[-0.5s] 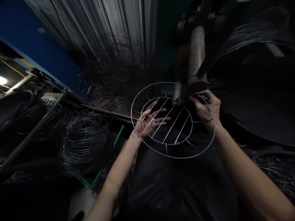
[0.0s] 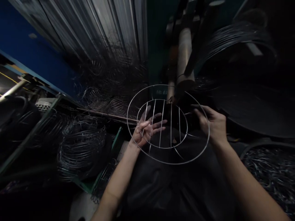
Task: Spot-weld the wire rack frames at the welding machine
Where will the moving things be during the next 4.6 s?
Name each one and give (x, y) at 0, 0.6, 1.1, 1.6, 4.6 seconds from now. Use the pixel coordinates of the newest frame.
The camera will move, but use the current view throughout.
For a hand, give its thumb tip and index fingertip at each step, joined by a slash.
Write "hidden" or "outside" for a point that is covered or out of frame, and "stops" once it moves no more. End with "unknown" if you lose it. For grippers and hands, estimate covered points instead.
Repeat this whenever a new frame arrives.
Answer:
round wire rack: (165, 124) (164, 117) (161, 116) (161, 117) (163, 120)
left hand: (151, 119)/(150, 105) (151, 119)/(146, 103) (150, 119)/(146, 102) (161, 127)/(153, 112) (135, 99)/(132, 99)
right hand: (194, 113)/(193, 106) (185, 98)/(183, 95) unknown

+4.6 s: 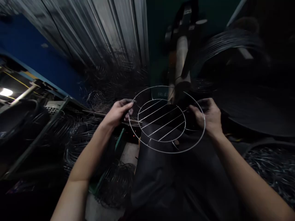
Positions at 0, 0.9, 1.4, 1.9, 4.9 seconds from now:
round wire rack: (164, 120) (164, 115) (164, 113) (165, 124) (160, 112)
left hand: (137, 100)/(134, 101) (135, 105)/(131, 105) (138, 87)/(134, 86) (137, 114)/(136, 112) (133, 100)/(130, 103)
right hand: (189, 106)/(191, 105) (181, 97)/(187, 99) unknown

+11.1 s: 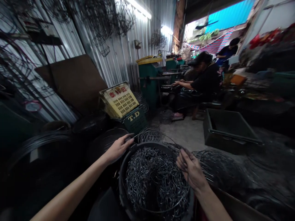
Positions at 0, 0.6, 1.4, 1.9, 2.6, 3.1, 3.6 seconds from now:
round wire rack: (154, 161) (154, 164) (145, 170) (139, 175) (133, 182) (129, 186) (107, 175)
right hand: (180, 150)/(183, 157) (176, 153)/(180, 162) (166, 152)/(164, 155) unknown

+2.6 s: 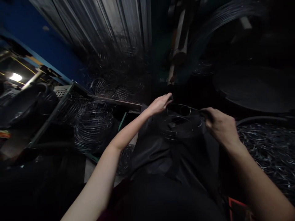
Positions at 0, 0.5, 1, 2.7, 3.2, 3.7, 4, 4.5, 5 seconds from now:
round wire rack: (181, 122) (176, 120) (172, 100) (175, 95) (174, 98) (174, 105) (174, 96) (174, 93) (171, 96)
left hand: (171, 103)/(172, 101) (174, 106)/(173, 107) (162, 94)/(163, 95) (167, 88)/(167, 90) (161, 87)/(160, 92) (169, 104)/(169, 100) (166, 97)/(167, 96) (166, 92)/(168, 91) (164, 92)/(164, 89)
right hand: (202, 116)/(199, 113) (191, 105)/(191, 106) (189, 93)/(183, 92) (192, 89)/(188, 86) (197, 93)/(192, 93) (185, 99)/(183, 99) (182, 93)/(181, 89) (182, 88)/(180, 85) (192, 91)/(192, 90)

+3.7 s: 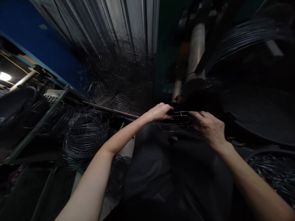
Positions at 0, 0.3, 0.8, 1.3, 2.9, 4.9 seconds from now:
round wire rack: (177, 121) (179, 112) (178, 108) (175, 109) hidden (181, 111)
left hand: (172, 119)/(173, 114) (169, 111)/(171, 110) (170, 106)/(172, 104) (168, 105)/(168, 101) unknown
right hand: (191, 116)/(188, 115) (189, 109)/(186, 104) (188, 103)/(185, 99) (199, 107)/(199, 105) unknown

